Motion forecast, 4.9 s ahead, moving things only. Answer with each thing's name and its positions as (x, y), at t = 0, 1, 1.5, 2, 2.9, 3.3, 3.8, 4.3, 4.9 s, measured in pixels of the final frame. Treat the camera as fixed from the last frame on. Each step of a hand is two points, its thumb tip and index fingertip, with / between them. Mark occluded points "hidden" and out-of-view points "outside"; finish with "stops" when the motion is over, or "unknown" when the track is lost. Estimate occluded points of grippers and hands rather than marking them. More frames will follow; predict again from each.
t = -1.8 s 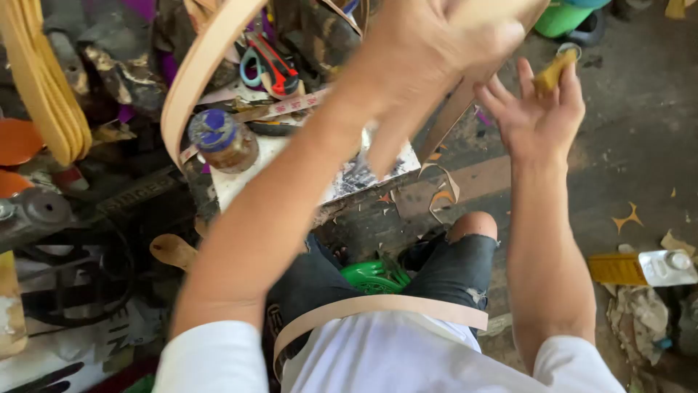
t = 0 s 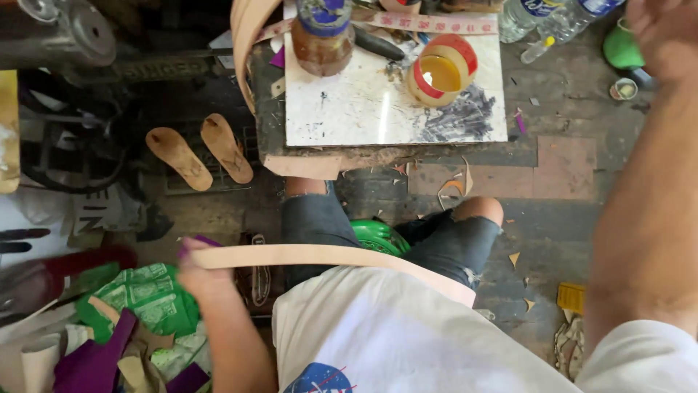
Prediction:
long tan leather belt strap: (316, 255) (606, 64) (470, 149) (365, 138) (579, 106) (506, 120) (515, 115) (531, 113) (550, 105)
small yellow sponge: hidden (693, 96) (504, 131) (445, 60) outside (573, 103) (675, 55) (643, 67) (632, 89)
left hand: (186, 249)/(189, 249) (605, 85)/(619, 62) (492, 128)/(509, 99) (360, 148)/(360, 111) (578, 104)/(599, 67) (524, 93)/(533, 76) (524, 103)/(535, 88) (535, 106)/(545, 88) (558, 94)/(569, 78)
right hand: outside outside (500, 137)/(519, 121) (459, 64)/(465, 43) outside (572, 102)/(586, 98) (676, 58)/(662, 68) (654, 66)/(649, 73) (630, 93)/(634, 89)

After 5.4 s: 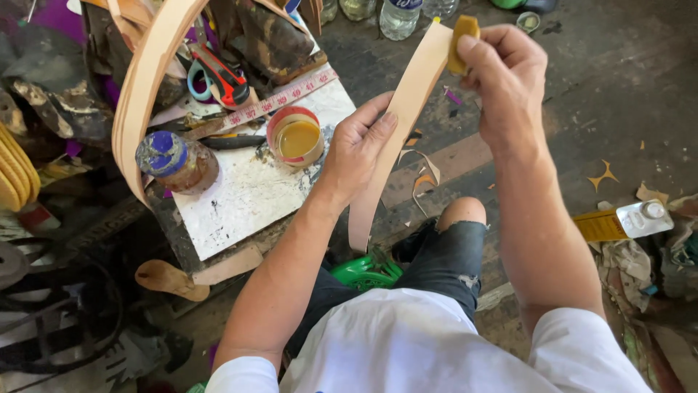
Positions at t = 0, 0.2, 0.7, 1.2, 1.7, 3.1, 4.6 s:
long tan leather belt strap: (399, 122) (401, 119) (410, 97) (410, 83) (426, 78) (414, 75) (434, 66)
small yellow sponge: (462, 44) (443, 77) (443, 87) (427, 162) (473, 52) (394, 178) (451, 88)
left hand: (394, 117)/(404, 95) (402, 102)/(413, 78) (414, 63)/(425, 38) (417, 45)/(431, 9) (406, 101)/(412, 76) (414, 48)/(429, 37) (412, 80)/(418, 67)
right hand: (468, 45)/(467, 51) (440, 87)/(445, 83) (436, 105)/(443, 93) (434, 167)/(430, 158) (477, 52)/(475, 53) (390, 189)/(397, 176) (441, 109)/(455, 110)

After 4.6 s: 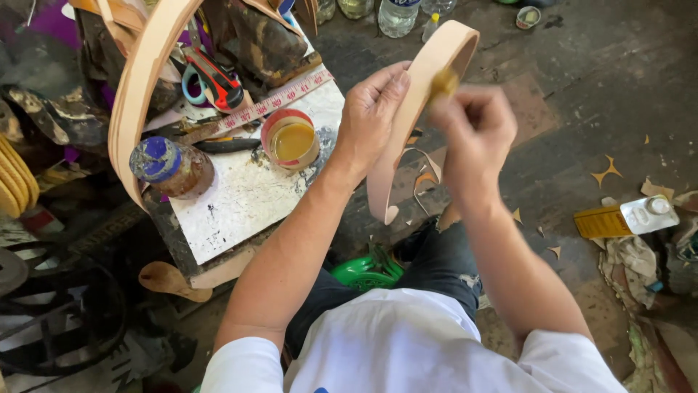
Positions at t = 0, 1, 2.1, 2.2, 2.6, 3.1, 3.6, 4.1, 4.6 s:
long tan leather belt strap: (428, 63) (432, 59) (429, 77) (427, 79) (425, 78) (421, 90) (424, 87) (421, 93) (411, 98)
small yellow sponge: (444, 85) (435, 102) (403, 173) (427, 158) (394, 185) (402, 188) (469, 73) (438, 124) (430, 140)
left hand: (405, 78)/(412, 64) (416, 57)/(426, 46) (413, 75)/(421, 65) (414, 78)/(420, 68) (414, 73)/(424, 66) (415, 71)/(424, 68) (412, 100)/(418, 79) (409, 91)/(428, 85) (404, 89)/(417, 90)
right hand: (434, 107)/(448, 108) (423, 125)/(443, 109) (403, 179)/(415, 165) (423, 162)/(436, 151) (397, 192)/(404, 182) (400, 195)/(411, 184) (477, 71)/(461, 74) (430, 142)/(443, 132) (420, 152)/(430, 146)

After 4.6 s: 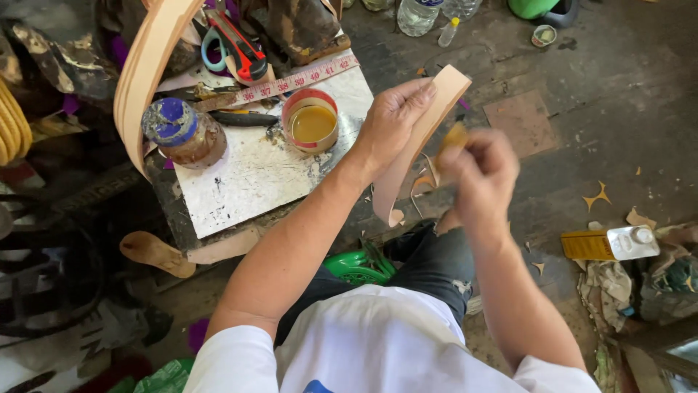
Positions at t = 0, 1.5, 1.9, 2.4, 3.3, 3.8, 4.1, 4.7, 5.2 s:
long tan leather belt strap: (442, 96) (417, 150) (416, 110) (449, 75) (454, 72) (456, 80) (466, 73) (459, 76) (453, 78)
small yellow sponge: (453, 142) (307, 115) (476, 29) (439, 126) (441, 154) (476, 129) (508, 74) (474, 99) (425, 169)
left hand: (437, 86)/(448, 89) (413, 125)/(415, 112) (411, 103)/(421, 87) (436, 77)/(450, 64) (451, 59)/(465, 60) (462, 57)/(464, 59) (457, 79)/(461, 66) (450, 74)/(456, 65) (445, 72)/(451, 65)
right hand: (441, 153)/(452, 148) (311, 118)/(303, 105) (472, 33)/(467, 38) (425, 142)/(438, 126) (434, 166)/(442, 153) (476, 130)/(476, 134) (515, 69)/(498, 72) (472, 102)/(473, 105) (421, 179)/(427, 171)

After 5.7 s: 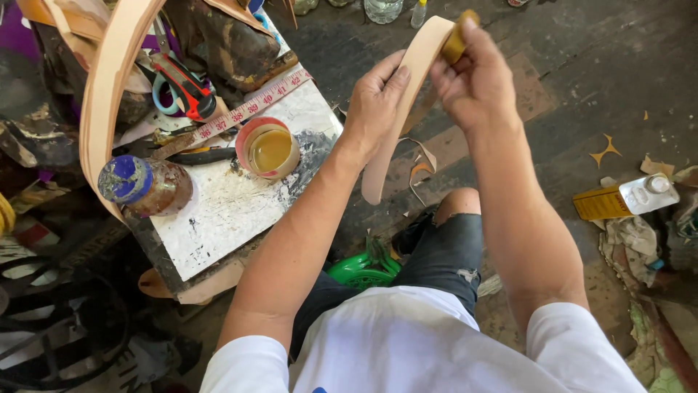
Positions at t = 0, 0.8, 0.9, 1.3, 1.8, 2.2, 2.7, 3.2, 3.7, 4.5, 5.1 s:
long tan leather belt strap: (421, 57) (411, 58) (411, 59) (416, 50) (413, 54) (410, 57) (399, 63) (384, 79) (382, 78) (396, 78) (426, 97)
small yellow sponge: (459, 36) (398, 136) (394, 175) (454, 45) (398, 148) (408, 102) (402, 116) (410, 143) (400, 179) (409, 104) (475, 29)
left hand: (408, 69)/(412, 48) (398, 66)/(405, 49) (400, 66)/(405, 49) (403, 68)/(404, 48) (399, 66)/(403, 47) (396, 67)/(398, 48) (394, 66)/(405, 50) (378, 63)/(388, 51) (376, 61)/(383, 49) (389, 67)/(401, 56) (396, 85)/(426, 68)
right hand: (465, 26)/(449, 36) (390, 154)/(402, 151) (391, 183)/(400, 175) (460, 37)/(444, 39) (393, 155)/(404, 151) (399, 117)/(413, 124) (398, 129)/(406, 130) (400, 154)/(408, 152) (402, 183)/(409, 171) (414, 111)/(410, 103) (482, 26)/(476, 33)

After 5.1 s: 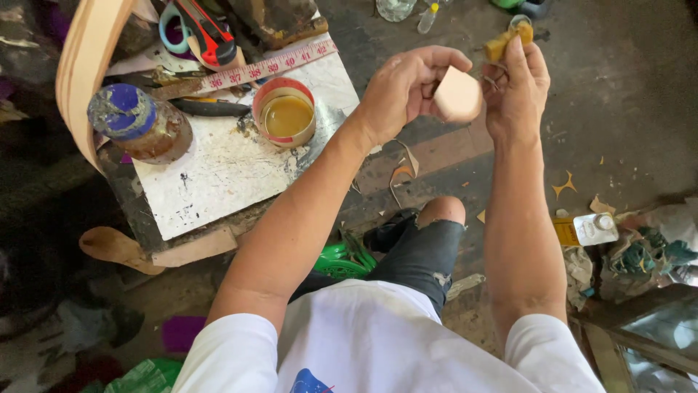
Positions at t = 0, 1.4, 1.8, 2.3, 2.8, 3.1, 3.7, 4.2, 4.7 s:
long tan leather belt strap: (458, 96) (411, 127) (410, 100) (412, 97) (419, 99) (418, 100) (413, 98) stops
small yellow sponge: (508, 42) (276, 80) (491, 23) (490, 18) outside outside (469, 61) (442, 95) (447, 72)
left hand: (432, 77)/(465, 67) (441, 73)/(448, 64) (424, 52)/(438, 50) (426, 56)/(437, 53) (432, 62)/(445, 56) (433, 63)/(444, 54) (428, 57)/(439, 49) (429, 56)/(440, 47) (427, 53)/(439, 43)
right hand: (516, 40)/(507, 46) (294, 89)/(291, 66) (475, 29)/(487, 29) (489, 14)/(493, 21) outside/(524, 0) outside/(510, 8) (468, 57)/(466, 60) (431, 99)/(441, 98) (434, 85)/(442, 87)

